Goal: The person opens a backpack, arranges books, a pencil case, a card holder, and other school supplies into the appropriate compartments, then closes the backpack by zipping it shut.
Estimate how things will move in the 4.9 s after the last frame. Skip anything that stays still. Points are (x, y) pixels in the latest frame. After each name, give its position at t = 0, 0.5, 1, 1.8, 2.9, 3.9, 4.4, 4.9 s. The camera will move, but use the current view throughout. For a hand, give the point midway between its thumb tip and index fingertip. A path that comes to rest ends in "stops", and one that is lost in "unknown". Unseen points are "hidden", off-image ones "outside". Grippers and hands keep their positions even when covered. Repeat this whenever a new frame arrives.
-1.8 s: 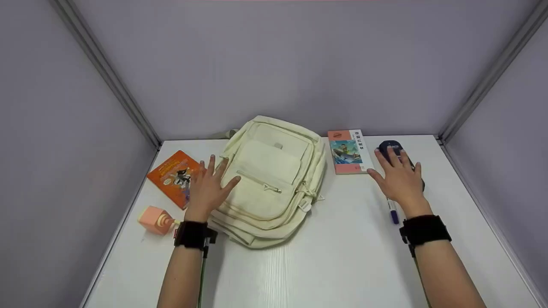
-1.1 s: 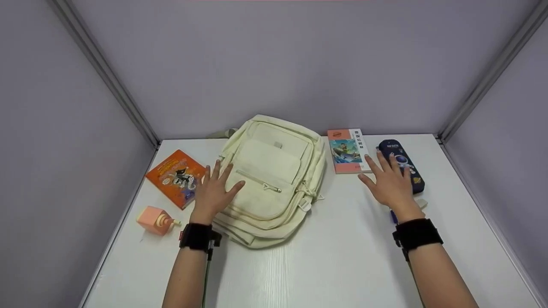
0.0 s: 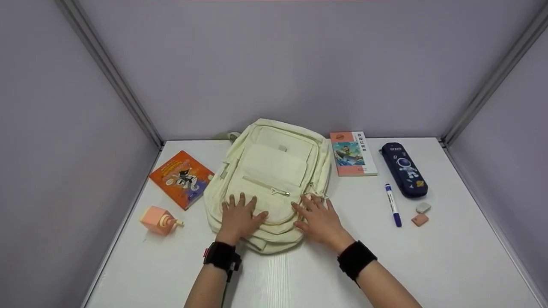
cream backpack: (271, 186) (280, 192) (291, 200) stops
left hand: (260, 205) (277, 218) (289, 236) stops
right hand: (293, 214) (303, 219) (319, 225) (355, 194) (343, 190) (348, 198) (349, 203) (355, 227)

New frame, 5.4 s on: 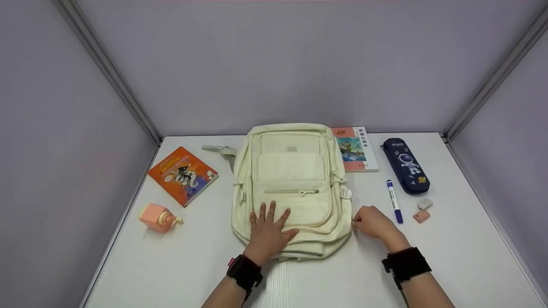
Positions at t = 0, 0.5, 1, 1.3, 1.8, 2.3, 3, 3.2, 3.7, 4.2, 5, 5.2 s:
cream backpack: (291, 191) (289, 178) stops
left hand: (292, 220) (293, 205) (293, 205) (293, 205) (296, 213) (330, 227) (327, 227) (322, 225) (305, 230) (286, 230) (260, 229) (250, 227)
right hand: (354, 227) (351, 214) (345, 232) (335, 236) (330, 230) (330, 229) (331, 219) (330, 219) (332, 216) stops

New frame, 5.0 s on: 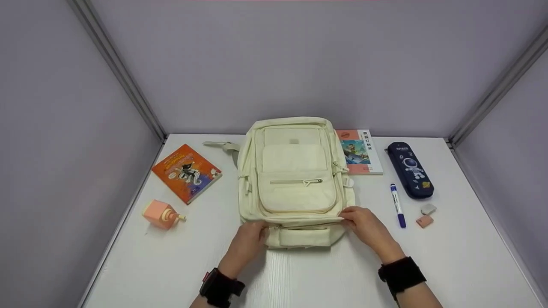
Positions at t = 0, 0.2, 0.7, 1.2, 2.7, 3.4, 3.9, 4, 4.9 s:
left hand: (265, 230) (254, 227) (252, 233) (255, 233) (231, 209) (230, 190) (244, 180) (259, 186) (268, 210)
right hand: (338, 219) (340, 220) (319, 224) (290, 224) (293, 220) (296, 221) (297, 219) (296, 218) (297, 209)

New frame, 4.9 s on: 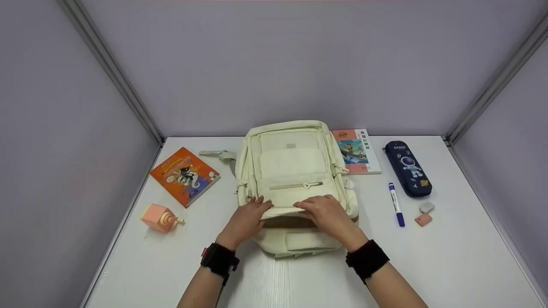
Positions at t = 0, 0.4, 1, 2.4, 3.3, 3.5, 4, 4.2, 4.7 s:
pink and white book: (356, 151) (356, 151) (356, 151) (357, 151) (359, 164) (362, 172) (364, 185) stops
left hand: (267, 212) (266, 202) (259, 178) (246, 164) (247, 166) stops
right hand: (296, 211) (303, 199) (331, 178) (346, 174) (350, 192) (352, 202) (354, 218) (362, 216) (379, 206)

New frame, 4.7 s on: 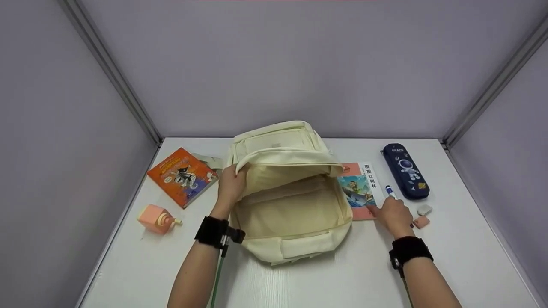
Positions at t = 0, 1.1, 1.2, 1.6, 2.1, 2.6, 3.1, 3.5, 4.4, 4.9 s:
pink and white book: (360, 190) (366, 188) (368, 188) (379, 195) (380, 199) (350, 194) (316, 197) (313, 199) (293, 191) (298, 208)
left hand: (246, 170) (246, 169) (247, 169) (247, 169) (245, 160) (248, 158) (250, 156) (251, 156) (253, 160) (255, 164)
right hand: (377, 209) (380, 196) (384, 193) (400, 184) (411, 186) (375, 188) (341, 193) (339, 196) (312, 197) (328, 178)

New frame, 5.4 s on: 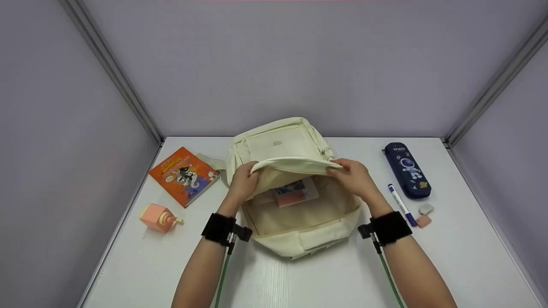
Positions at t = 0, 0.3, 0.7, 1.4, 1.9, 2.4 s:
cream backpack: (294, 187) (293, 192) (298, 203) (298, 202) (300, 198) (300, 197)
left hand: (261, 168) (263, 175) (260, 166) (261, 166) (215, 178) (208, 188)
right hand: (328, 168) (335, 188) (332, 182) (332, 163) (338, 153) (337, 154)

